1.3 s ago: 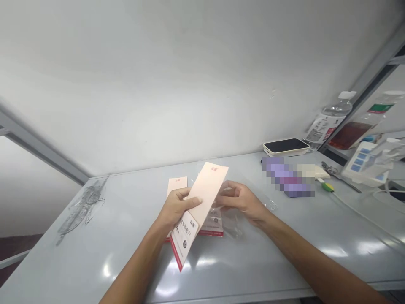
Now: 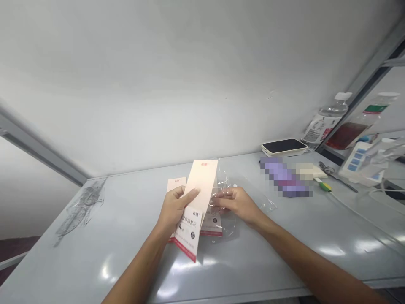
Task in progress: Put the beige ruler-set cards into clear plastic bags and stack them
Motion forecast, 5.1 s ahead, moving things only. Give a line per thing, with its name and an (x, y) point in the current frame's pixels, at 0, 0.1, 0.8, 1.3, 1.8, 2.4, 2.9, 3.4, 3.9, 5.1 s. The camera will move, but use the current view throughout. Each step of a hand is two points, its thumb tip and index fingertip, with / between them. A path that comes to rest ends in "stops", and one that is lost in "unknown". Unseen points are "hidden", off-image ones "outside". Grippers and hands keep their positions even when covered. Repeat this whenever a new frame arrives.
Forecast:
beige ruler-set card: (196, 205) (189, 197) (172, 184) (177, 188) (199, 195) (197, 207) (199, 213) (207, 225) (207, 231) (206, 232)
clear plastic snap bag: (220, 198) (217, 197) (208, 197) (211, 197) (218, 193) (216, 193) (217, 202) (221, 211) (223, 214) (220, 220)
left hand: (197, 191)/(194, 198) (185, 183)/(186, 191) (167, 183)/(165, 194) (172, 185)/(170, 192) (196, 191)/(198, 187) (195, 191)/(198, 187) (192, 189)/(197, 182) (201, 196)/(207, 194) (202, 201)/(208, 199) (205, 195)/(206, 196)
right hand: (213, 200)/(211, 202) (212, 199)/(211, 203) (206, 203)/(201, 204) (207, 205)/(196, 196) (216, 191)/(212, 180) (211, 197)/(207, 194) (209, 207)/(208, 211) (213, 193)/(208, 194) (214, 192)/(208, 199) (214, 193)/(205, 200)

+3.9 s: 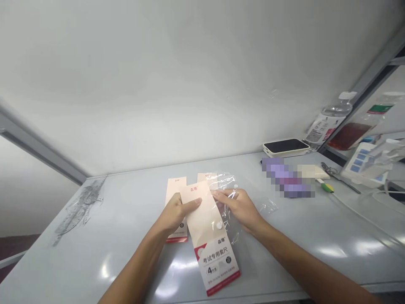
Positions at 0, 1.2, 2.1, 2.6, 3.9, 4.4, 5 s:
beige ruler-set card: (208, 232) (207, 234) (219, 213) (213, 209) (222, 199) (219, 204) (210, 204)
clear plastic snap bag: (223, 215) (222, 221) (219, 209) (213, 208) (222, 197) (219, 202) (210, 204)
left hand: (202, 202)/(209, 199) (205, 196)/(207, 196) (207, 200)/(204, 210) (196, 190)/(200, 205) (199, 195)/(195, 190) (206, 200)/(208, 209) (197, 192)/(196, 198)
right hand: (215, 193)/(209, 199) (214, 194)/(205, 200) (219, 189)/(211, 189) (214, 198)/(208, 192) (217, 194)/(212, 203) (215, 200)/(211, 201) (216, 199)/(218, 200)

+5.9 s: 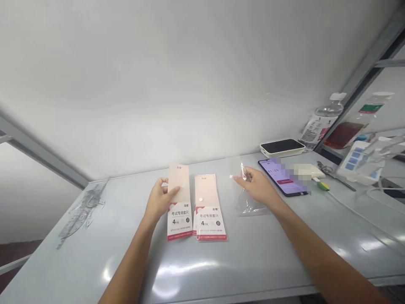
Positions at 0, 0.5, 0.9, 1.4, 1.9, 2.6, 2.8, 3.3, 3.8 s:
beige ruler-set card: (179, 203) (194, 203) (195, 204) (186, 195) (196, 197) (174, 183) (170, 182) (187, 188) (197, 196)
clear plastic snap bag: (250, 190) (220, 195) (212, 196) (217, 196) (214, 192) (220, 185) (221, 184) (219, 189) (222, 191)
left hand: (180, 187)/(173, 185) (188, 190)/(189, 187) (188, 194)/(187, 201) (180, 193)/(178, 202) (216, 219)/(213, 210) (189, 195)/(184, 206) (186, 192)/(184, 195) (197, 197)/(198, 195) (195, 193)/(192, 217)
right hand: (235, 178)/(248, 183) (223, 199)/(228, 200) (220, 207)/(227, 212) (222, 203)/(227, 207) (219, 202)/(224, 207) (219, 198)/(229, 201) (225, 190)/(234, 196) (223, 192)/(229, 194) (225, 183)/(217, 171)

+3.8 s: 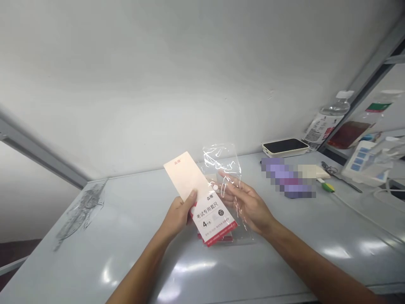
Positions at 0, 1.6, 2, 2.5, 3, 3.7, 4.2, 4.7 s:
beige ruler-set card: (200, 198) hidden (208, 216) (208, 210) (208, 210) (207, 209) (209, 209) (216, 214)
clear plastic snap bag: (227, 193) (226, 208) (227, 209) (226, 202) (231, 201) (233, 203) (228, 207) (224, 212)
right hand: (229, 184)/(220, 172) (225, 185)/(215, 180) (225, 185)/(214, 179) (227, 187)/(216, 178) (230, 191)/(217, 177) (231, 197)/(218, 188) (228, 201)/(213, 198) (224, 210)/(217, 220)

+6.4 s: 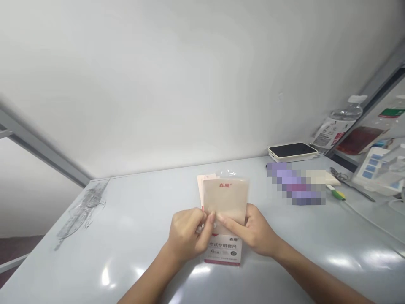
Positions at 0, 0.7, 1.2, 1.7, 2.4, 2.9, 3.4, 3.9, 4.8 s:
beige ruler-set card: (225, 221) (226, 224) (223, 225) (214, 209) (211, 201) stops
clear plastic snap bag: (225, 220) (227, 222) (224, 223) (215, 209) (212, 201) stops
left hand: (208, 219)/(202, 234) (219, 218)/(217, 226) (215, 214)/(212, 230) (207, 201)/(206, 214) (195, 194)/(191, 204) (178, 201)/(180, 210) (177, 201)/(180, 210) (185, 201)/(187, 210) (208, 209)/(193, 208)
right hand: (222, 219)/(213, 220) (227, 205)/(219, 210) (224, 203)/(215, 206) (221, 203)/(217, 206) (226, 193)/(233, 204) (234, 199)/(237, 211) (231, 198)/(229, 202) (232, 193)/(229, 189) (225, 199)/(229, 204)

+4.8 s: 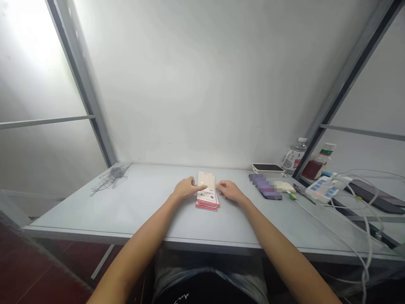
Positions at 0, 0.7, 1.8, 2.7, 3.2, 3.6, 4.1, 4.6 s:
left hand: (204, 187)/(194, 187) (201, 187)/(197, 188) (206, 186)/(204, 188) (206, 196)/(205, 199) (204, 196)/(204, 198) (203, 195)/(204, 198) (204, 193)/(204, 197) (207, 193)/(204, 198)
right hand: (216, 185)/(218, 190) (214, 186)/(216, 191) (210, 183)/(210, 186) stops

